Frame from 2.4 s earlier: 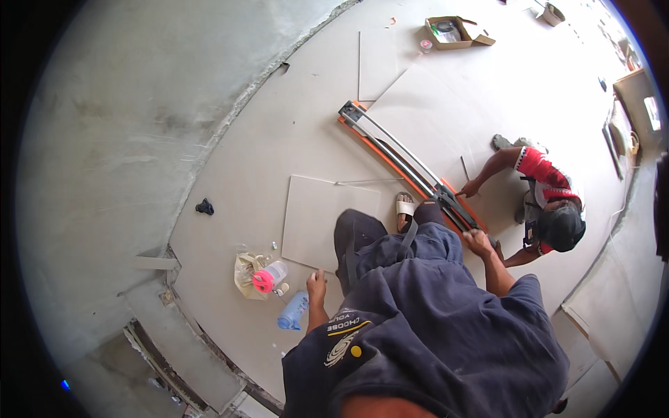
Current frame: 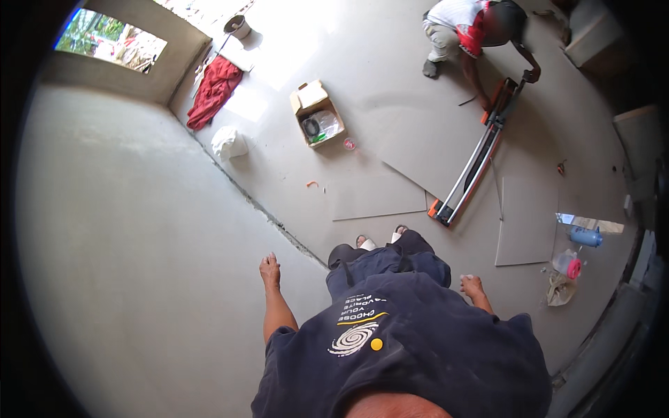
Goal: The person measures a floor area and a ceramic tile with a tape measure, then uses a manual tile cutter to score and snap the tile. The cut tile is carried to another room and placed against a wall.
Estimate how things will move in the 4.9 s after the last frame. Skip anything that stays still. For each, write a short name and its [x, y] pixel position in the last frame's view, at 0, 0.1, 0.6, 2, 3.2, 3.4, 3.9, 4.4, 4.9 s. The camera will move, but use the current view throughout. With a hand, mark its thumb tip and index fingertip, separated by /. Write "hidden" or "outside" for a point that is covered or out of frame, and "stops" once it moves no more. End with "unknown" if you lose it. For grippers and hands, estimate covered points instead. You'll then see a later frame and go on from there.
large beige ceramic tile: [434, 157] [434, 157] [434, 157] [434, 157] [434, 157] [434, 157] [426, 140] [418, 126] [367, 81]
left hand: [273, 256]/[278, 263] [299, 225]/[300, 233] [298, 195]/[293, 204] [315, 12]/[312, 15] [349, 17]/[347, 17] [392, 36]/[385, 34] [434, 93]/[433, 89] [426, 77]/[418, 72] [369, 36]/[361, 32]
right hand: [465, 276]/[464, 282] [468, 275]/[465, 280] [444, 274]/[440, 278] [390, 84]/[390, 88] [309, 69]/[308, 68] [333, 108]/[326, 106] [393, 180]/[382, 182] [376, 175]/[366, 175] [317, 151]/[311, 153]

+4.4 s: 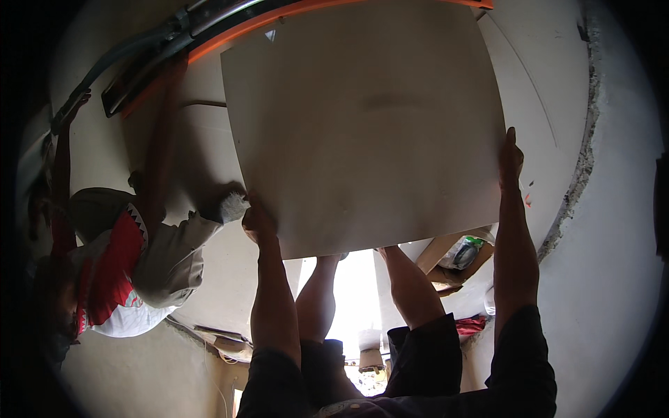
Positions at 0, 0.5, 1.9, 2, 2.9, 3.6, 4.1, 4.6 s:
large beige ceramic tile: [366, 125] [426, 342] [181, 408] [169, 409] hidden hidden hidden hidden
left hand: [253, 196]/[259, 208] [319, 354]/[321, 357] outside outside unknown
right hand: [505, 132]/[502, 142] [566, 284]/[566, 285] [131, 375]/[135, 361] [115, 369]/[122, 355] unknown

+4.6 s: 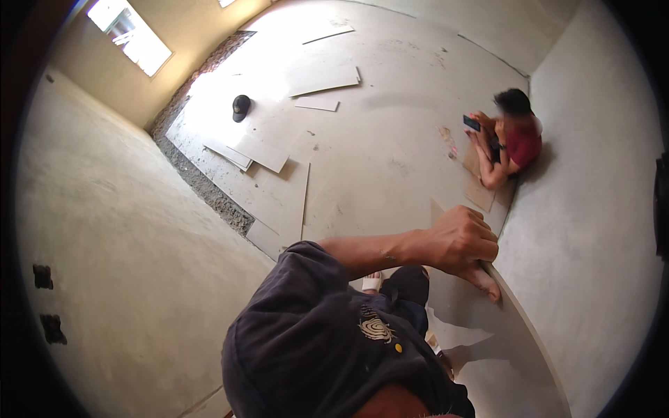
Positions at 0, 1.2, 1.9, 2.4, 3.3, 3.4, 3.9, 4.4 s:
large beige ceramic tile: [500, 350] [388, 25] outside outside outside outside [202, 14] [203, 31]
left hand: [487, 302]/[468, 256] [307, 2]/[291, 10] [233, 15]/[234, 24] [232, 13]/[238, 19] [223, 17]/[232, 18] [215, 17]/[223, 20] [233, 39]/[238, 40] [239, 17]/[245, 19]

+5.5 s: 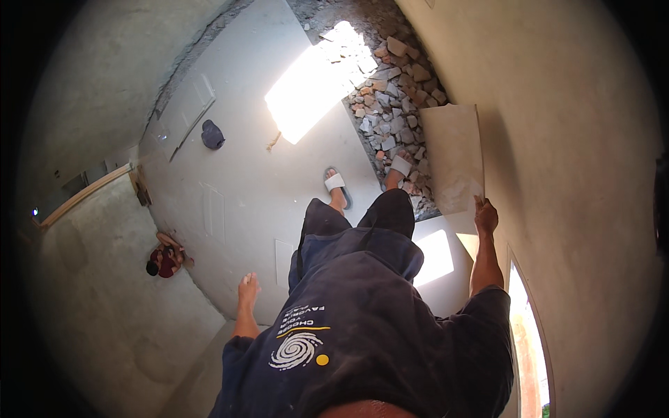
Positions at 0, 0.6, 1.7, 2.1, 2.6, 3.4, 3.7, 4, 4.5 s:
large beige ceramic tile: [454, 159] [484, 170] hidden hidden hidden hidden hidden hidden hidden
left hand: [252, 272]/[253, 272] [281, 276]/[279, 277] [213, 240]/[222, 239] [230, 245]/[240, 248] [176, 242]/[183, 241] [166, 228]/[171, 229] [140, 238]/[143, 239] [126, 215]/[128, 214] [134, 203]/[137, 206]
right hand: [476, 197]/[481, 205] [509, 198]/[512, 205] [290, 113]/[301, 116] [140, 126]/[145, 121] [157, 142]/[162, 137] [128, 178]/[131, 174] [136, 164]/[138, 161] [126, 162]/[127, 161] [101, 168]/[104, 166]

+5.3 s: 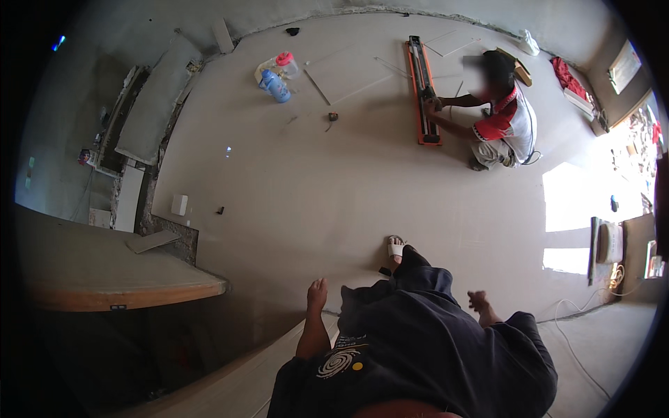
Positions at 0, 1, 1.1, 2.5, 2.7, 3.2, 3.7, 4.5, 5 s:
orange and black tape measure: [332, 117] [332, 117] [332, 117] [332, 117] [332, 117] [332, 117] [328, 113] [339, 61] [361, 123]
left hand: [324, 279]/[321, 281] [271, 93]/[269, 100] [277, 99]/[274, 106] [318, 78]/[314, 86] [317, 79]/[313, 88] [326, 122]/[318, 127] [332, 116]/[323, 119] [346, 73]/[343, 79] [357, 138]/[365, 144]
right hand: [468, 294]/[468, 302] [424, 155]/[425, 164] [424, 141]/[425, 151] [411, 106]/[410, 117] [414, 96]/[414, 105] [376, 77]/[383, 78] [374, 86]/[381, 87] [345, 66]/[346, 74] [347, 166]/[348, 170]

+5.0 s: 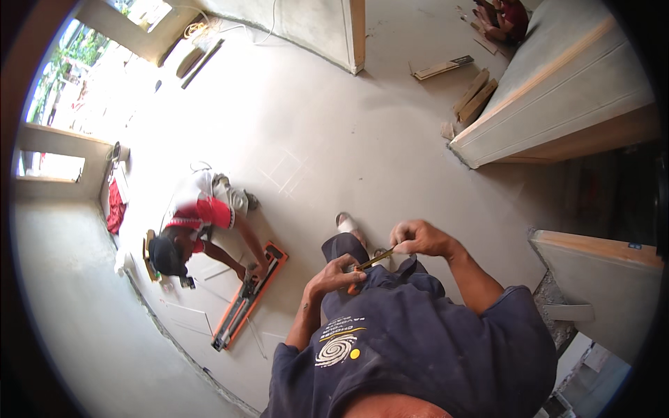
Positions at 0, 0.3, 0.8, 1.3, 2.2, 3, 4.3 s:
orange and black tape measure: [353, 284] [338, 154] [383, 43] outside outside outside outside
left hand: [363, 276]/[356, 268] [348, 175]/[347, 177] [390, 40]/[391, 46] outside outside outside outside
right hand: [399, 248]/[400, 244] [487, 81]/[484, 84] [507, 47]/[501, 55] outside outside outside outside

